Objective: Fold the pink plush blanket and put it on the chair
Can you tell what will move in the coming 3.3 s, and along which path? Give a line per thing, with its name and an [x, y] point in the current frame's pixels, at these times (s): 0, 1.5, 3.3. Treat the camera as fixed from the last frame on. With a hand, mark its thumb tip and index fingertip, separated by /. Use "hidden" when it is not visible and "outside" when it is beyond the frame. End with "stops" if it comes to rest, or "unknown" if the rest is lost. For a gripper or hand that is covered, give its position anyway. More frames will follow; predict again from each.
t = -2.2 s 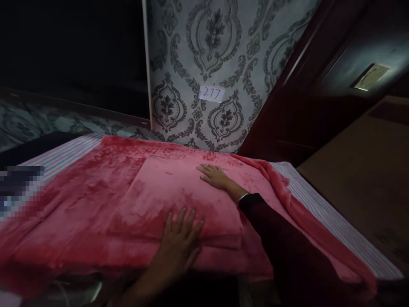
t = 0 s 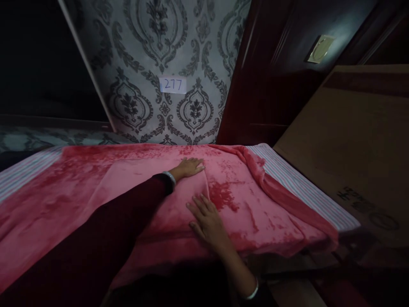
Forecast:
left hand: [204, 167]/[203, 160] [159, 170]/[162, 161] [95, 205]/[92, 187]
right hand: [189, 221]/[186, 205] [167, 221]/[161, 206] [207, 202]/[211, 189]

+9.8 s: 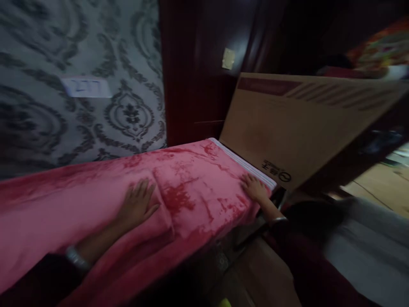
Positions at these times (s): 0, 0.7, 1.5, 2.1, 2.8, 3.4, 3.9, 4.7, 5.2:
folded pink plush blanket: [83, 223] [83, 223] [83, 223] [101, 229] [68, 268] stops
left hand: [158, 203]/[154, 186] [102, 259]/[99, 229] outside unknown
right hand: [247, 183]/[246, 176] [146, 229]/[142, 214] [162, 224]/[167, 205] [163, 223]/[169, 204] [132, 251]/[132, 226] [135, 247]/[133, 226] [132, 249]/[132, 226] [133, 233]/[134, 212] [127, 191]/[133, 182]

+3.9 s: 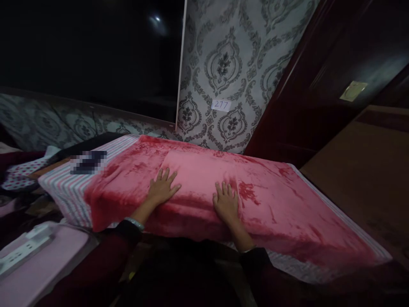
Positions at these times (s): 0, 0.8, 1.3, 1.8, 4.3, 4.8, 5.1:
left hand: [178, 185]/[175, 172] [178, 183]/[175, 172] [189, 160]/[186, 155] [187, 160]/[183, 155] [158, 176]/[153, 167] [182, 160]/[180, 155] [182, 162]/[179, 156]
right hand: [216, 194]/[217, 184] [219, 186]/[220, 177] [217, 164]/[219, 161] [217, 167]/[219, 164] [239, 191]/[241, 183] [222, 165]/[223, 163] [221, 168]/[222, 166]

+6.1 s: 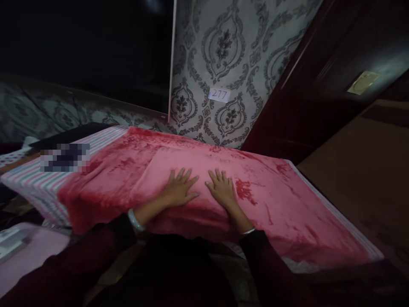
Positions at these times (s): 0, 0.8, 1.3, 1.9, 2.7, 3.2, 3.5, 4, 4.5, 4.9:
folded pink plush blanket: [189, 179] [189, 179] [189, 179] [189, 179] [190, 181] [208, 154] [202, 172] [199, 178] stops
right hand: [206, 181]/[209, 171] [211, 182]/[213, 173] [220, 195]/[218, 185] [218, 213]/[219, 195] [235, 218]/[228, 200] [274, 140]/[279, 127] [248, 147]/[250, 145] [218, 163]/[219, 158] [222, 164]/[224, 161] [223, 161]/[224, 158]

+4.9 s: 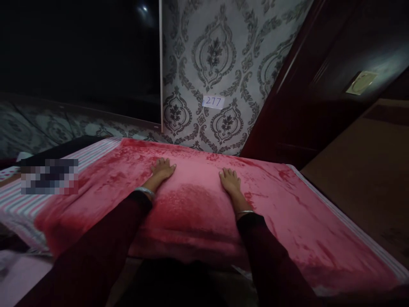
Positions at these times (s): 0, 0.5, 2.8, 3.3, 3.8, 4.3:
left hand: [176, 165]/[170, 159] [198, 183]/[200, 173] [145, 186]/[149, 187] [186, 197]/[186, 179] [183, 195]/[183, 181] [197, 227]/[204, 205]
right hand: [221, 172]/[222, 168] [204, 177]/[202, 170] [247, 209]/[240, 200] [208, 199]/[211, 185] [209, 199]/[211, 186] [194, 180]/[192, 170]

